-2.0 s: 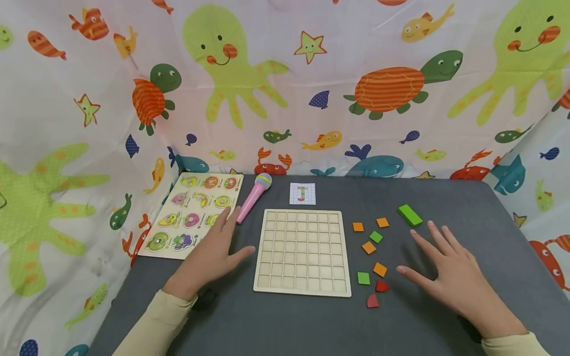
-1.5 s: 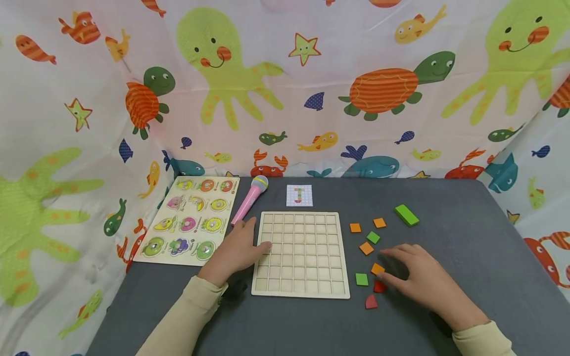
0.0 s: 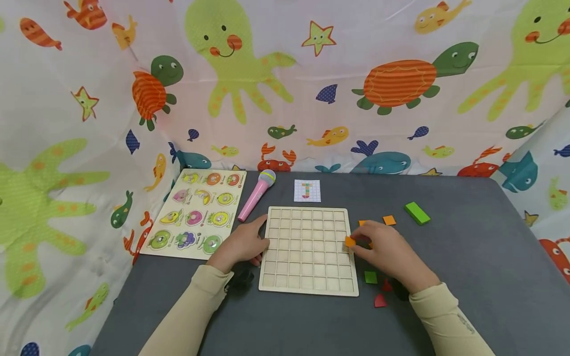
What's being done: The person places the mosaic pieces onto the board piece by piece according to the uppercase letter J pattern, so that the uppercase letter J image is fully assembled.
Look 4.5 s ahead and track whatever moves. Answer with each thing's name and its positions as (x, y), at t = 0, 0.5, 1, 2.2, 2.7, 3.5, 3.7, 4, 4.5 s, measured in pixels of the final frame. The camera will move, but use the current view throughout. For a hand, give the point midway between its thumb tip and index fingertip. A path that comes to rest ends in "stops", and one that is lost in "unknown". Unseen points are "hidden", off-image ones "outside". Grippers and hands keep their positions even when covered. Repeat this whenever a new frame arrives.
orange square mosaic tile: (350, 241) (302, 224) (295, 222) stops
right hand: (351, 244) (305, 224) (299, 223) (305, 220) (378, 221) (391, 221) stops

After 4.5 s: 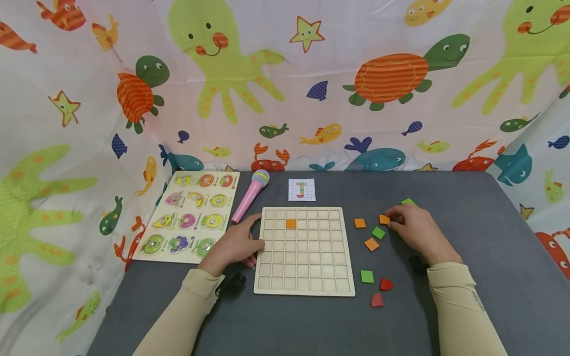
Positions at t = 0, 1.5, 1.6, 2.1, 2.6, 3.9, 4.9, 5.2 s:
orange square mosaic tile: (384, 220) (313, 224) stops
green square mosaic tile: (379, 232) (379, 232) (379, 232) (379, 232) hidden (379, 231) (380, 230) (352, 224)
right hand: (386, 220) (318, 223) (317, 222) (316, 222) (347, 225) (379, 232) (380, 231) (354, 225)

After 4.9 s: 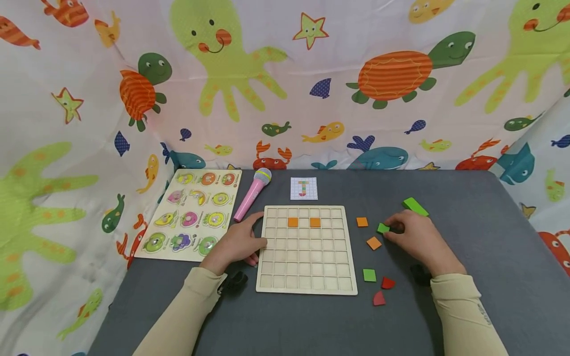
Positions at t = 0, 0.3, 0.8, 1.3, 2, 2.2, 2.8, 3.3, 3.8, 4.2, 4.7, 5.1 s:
green square mosaic tile: (383, 228) (355, 223) (307, 219) stops
orange square mosaic tile: (374, 243) (374, 243) (374, 243) (374, 243) (374, 243) (374, 243) (374, 243) (374, 243) (374, 243) (373, 242) (371, 241) (352, 234)
right hand: (382, 230) (356, 224) (310, 219) (306, 221) (306, 221) (306, 221) (320, 214) (368, 221) (378, 238) (374, 240) (372, 240) (355, 234)

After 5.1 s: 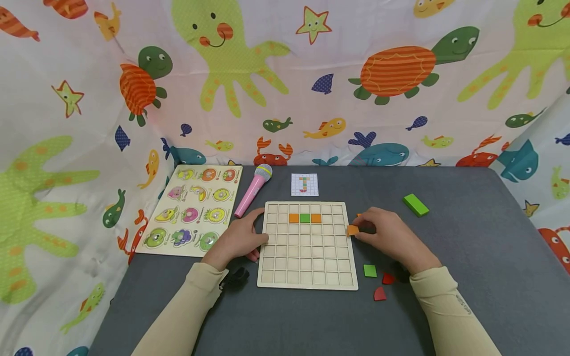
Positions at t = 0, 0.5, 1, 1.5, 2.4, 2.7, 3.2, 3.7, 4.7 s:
orange square mosaic tile: (353, 230) (317, 225) (305, 227) stops
right hand: (356, 231) (320, 225) (310, 228) (309, 228) (309, 228) (311, 227) (340, 226) (371, 258) (370, 269)

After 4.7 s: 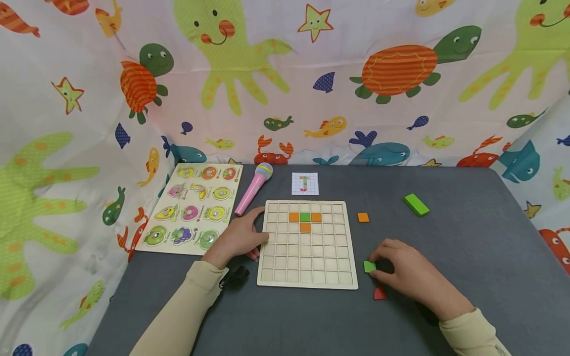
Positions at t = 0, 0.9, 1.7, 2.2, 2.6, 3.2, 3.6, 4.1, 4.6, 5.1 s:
green square mosaic tile: (370, 266) (318, 239) (304, 236) stops
right hand: (370, 268) (322, 240) (308, 238) (308, 238) (307, 239) (308, 238) (314, 234) (355, 224) (364, 218) (365, 223)

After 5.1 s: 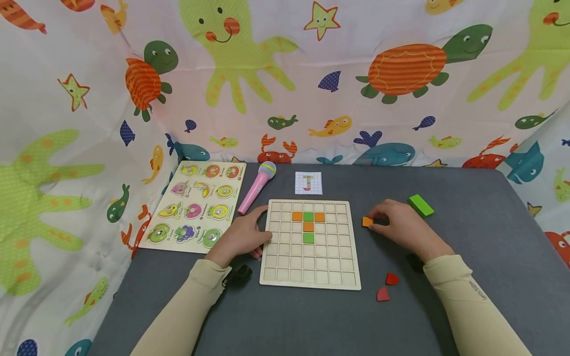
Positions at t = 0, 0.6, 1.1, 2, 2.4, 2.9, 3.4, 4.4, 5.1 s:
orange square mosaic tile: (367, 222) (328, 237) (309, 247) stops
right hand: (369, 223) (333, 238) (312, 249) (312, 251) (313, 251) (314, 250) (327, 244) (390, 277) (391, 281)

